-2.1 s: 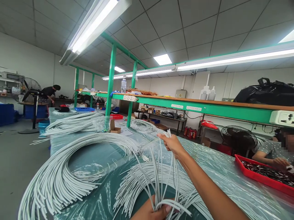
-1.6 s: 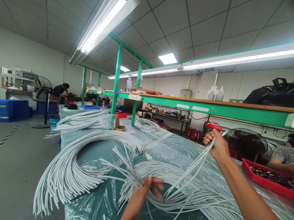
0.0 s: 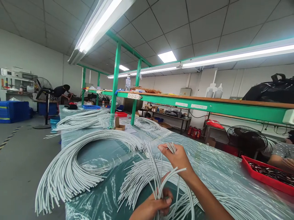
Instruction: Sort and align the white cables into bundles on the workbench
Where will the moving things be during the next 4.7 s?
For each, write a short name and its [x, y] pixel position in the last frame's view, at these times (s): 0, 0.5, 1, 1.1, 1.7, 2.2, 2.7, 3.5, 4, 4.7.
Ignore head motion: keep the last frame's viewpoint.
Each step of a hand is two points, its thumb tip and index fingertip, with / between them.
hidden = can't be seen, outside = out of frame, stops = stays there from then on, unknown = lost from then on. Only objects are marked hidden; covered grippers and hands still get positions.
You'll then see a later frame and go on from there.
left hand: [171, 201]/[173, 177] [165, 188]/[172, 179] [158, 173]/[160, 177] [158, 172]/[160, 177] [162, 176]/[165, 178] [166, 181]/[168, 176] [160, 176]/[167, 173] [154, 172]/[162, 171] [155, 176]/[171, 176] [159, 182]/[174, 182]
right hand: [160, 147]/[158, 149] [162, 145]/[164, 147] [176, 140]/[179, 148] [179, 138]/[180, 147] [177, 137]/[178, 148] [163, 144]/[165, 145] [179, 133]/[180, 146] [184, 139]/[188, 149] [162, 158]/[163, 162] [154, 151]/[154, 151]

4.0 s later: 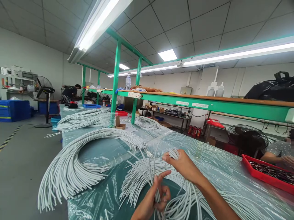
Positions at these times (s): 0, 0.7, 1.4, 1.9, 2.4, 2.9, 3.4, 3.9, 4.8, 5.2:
bundle of white cables: [183, 199] [179, 196] [174, 188] [178, 204] [174, 207] [171, 208] [176, 202] [178, 198] [178, 190] [178, 187]
left hand: [156, 174]/[171, 174] [160, 180]/[174, 180] [157, 171]/[159, 174] [146, 168]/[156, 162] [148, 169]/[160, 163] [150, 174]/[157, 167] [157, 170]/[159, 163] [163, 173]/[167, 174] [146, 167]/[154, 169] [154, 170]/[161, 171]
right hand: [163, 156]/[164, 160] [155, 149]/[155, 149] [174, 134]/[176, 144] [162, 177]/[165, 177] [160, 180]/[158, 181] [157, 183]/[166, 188] [161, 169]/[163, 174] [163, 157]/[166, 164] [181, 139]/[182, 150] [180, 139]/[178, 148]

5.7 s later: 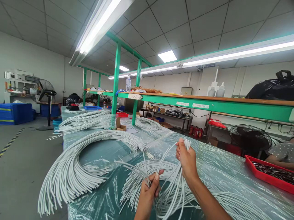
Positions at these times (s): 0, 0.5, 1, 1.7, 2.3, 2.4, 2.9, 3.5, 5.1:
bundle of white cables: [175, 191] [176, 192] [179, 197] [180, 193] [182, 196] [180, 196] [179, 191] [180, 191] [237, 174]
left hand: [158, 173]/[164, 172] [163, 176]/[168, 175] [158, 173]/[164, 182] [153, 170]/[163, 170] [164, 177]/[168, 180] [165, 178]/[169, 182] [162, 177]/[168, 176] [169, 185]/[169, 208] [243, 122]/[251, 118]
right hand: [182, 138]/[177, 146] [178, 139]/[175, 147] [171, 141]/[174, 153] [176, 141]/[178, 154] [163, 149]/[167, 153] [162, 149]/[164, 151] [170, 140]/[172, 149] [160, 147]/[161, 149] [192, 88]/[207, 99]

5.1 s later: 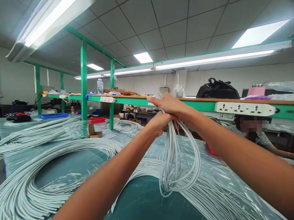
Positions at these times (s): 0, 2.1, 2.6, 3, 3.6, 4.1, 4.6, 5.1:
bundle of white cables: [175, 156] [144, 182] [136, 194] [131, 201] [134, 195] [133, 194] [126, 193] [124, 196]
left hand: [180, 119]/[182, 116] [135, 132]/[140, 140] [150, 157]/[157, 158] [151, 158]/[151, 167] [145, 156]/[154, 160] [149, 160]/[141, 164] [135, 149]/[138, 161] [138, 156]/[136, 174]
right hand: [146, 97]/[158, 105] [204, 168]/[201, 165] [98, 146]/[94, 149] [105, 160]/[99, 153] [117, 132]/[109, 125] [107, 141]/[128, 147] [125, 144]/[125, 150] [112, 146]/[125, 147]

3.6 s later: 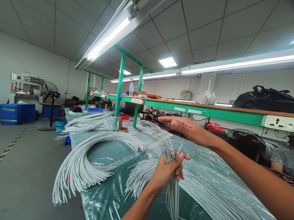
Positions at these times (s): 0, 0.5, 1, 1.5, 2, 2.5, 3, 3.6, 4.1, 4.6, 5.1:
bundle of white cables: [173, 183] [174, 182] [170, 178] [170, 180] [167, 182] [167, 183] [166, 183] [166, 183] [168, 183] [169, 186] [170, 188]
left hand: [184, 153]/[190, 159] [186, 158]/[178, 160] [174, 145]/[177, 156] [179, 151]/[175, 167] [181, 164]/[173, 168] [173, 169]/[171, 167] [173, 163]/[172, 166] [177, 153]/[171, 157] [176, 155]/[172, 165] [184, 166]/[177, 171] [187, 173]/[180, 175]
right hand: [168, 128]/[157, 121] [154, 134]/[167, 142] [170, 139]/[167, 144] [161, 138]/[167, 142] [158, 150]/[151, 136] [155, 155]/[159, 148] [161, 149]/[153, 140] [167, 148]/[166, 150] [167, 145]/[161, 132] [171, 152]/[165, 151] [174, 157]/[173, 158]

